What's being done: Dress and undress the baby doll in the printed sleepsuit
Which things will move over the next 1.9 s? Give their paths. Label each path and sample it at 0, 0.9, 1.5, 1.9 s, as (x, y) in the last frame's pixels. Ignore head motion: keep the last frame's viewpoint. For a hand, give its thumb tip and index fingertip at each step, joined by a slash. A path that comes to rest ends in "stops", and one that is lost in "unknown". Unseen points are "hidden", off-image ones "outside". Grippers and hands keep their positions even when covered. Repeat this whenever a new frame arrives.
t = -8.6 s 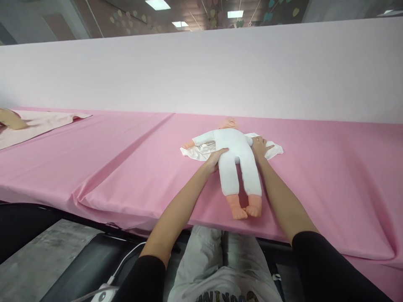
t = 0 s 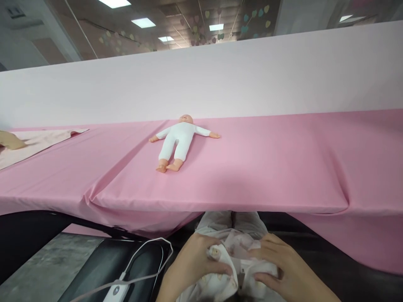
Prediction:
white baby garment with yellow bear print: (238, 267) (227, 203) (219, 221) (201, 215)
left hand: (234, 276)/(227, 255) (220, 198)/(224, 193) (215, 201)/(211, 200) (189, 193)/(183, 192)
right hand: (253, 268)/(248, 258) (224, 203)/(230, 177) (227, 209)/(228, 182) (225, 209)/(208, 197)

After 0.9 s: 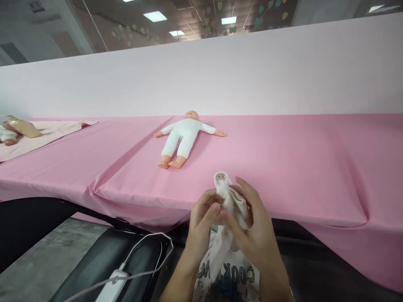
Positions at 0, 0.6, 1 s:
white baby garment with yellow bear print: (228, 210) (219, 228) (200, 219)
left hand: (220, 204)/(226, 198) (215, 205)/(212, 204) (189, 194)/(183, 192)
right hand: (225, 209)/(233, 181) (228, 216)/(230, 186) (226, 215)/(209, 199)

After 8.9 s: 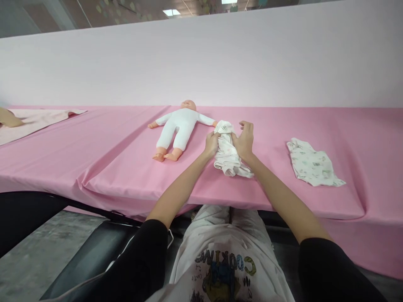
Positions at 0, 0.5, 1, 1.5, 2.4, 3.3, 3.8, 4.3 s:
white long-sleeved baby top with green print: (229, 153) (233, 156) (232, 148) (230, 147) (231, 137) (232, 147) stops
left hand: (221, 135)/(222, 136) (231, 135)/(233, 132) (213, 133)/(215, 130) (210, 134)/(215, 134) (206, 122)/(211, 121) (204, 135)/(208, 132) (219, 136)/(219, 135) unknown
right hand: (231, 133)/(235, 126) (232, 125)/(234, 133) (253, 128)/(252, 131) (259, 132)/(253, 131) (257, 117)/(255, 111) (258, 136)/(261, 136) (248, 132)/(247, 126) (241, 145)/(237, 144)

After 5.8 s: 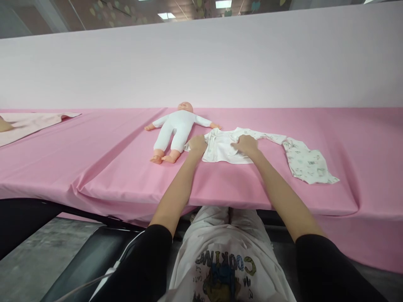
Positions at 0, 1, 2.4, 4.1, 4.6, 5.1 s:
baby doll with white cloth body: (179, 122) (179, 122) (179, 122) hidden (186, 101) (246, 106)
left hand: (204, 142)/(204, 140) (207, 144)/(209, 142) (195, 134)/(192, 129) (207, 148)/(203, 138) (210, 146)/(210, 142) (226, 149)/(225, 147)
right hand: (235, 144)/(239, 144) (224, 150)/(224, 151) (228, 151)/(226, 152) unknown

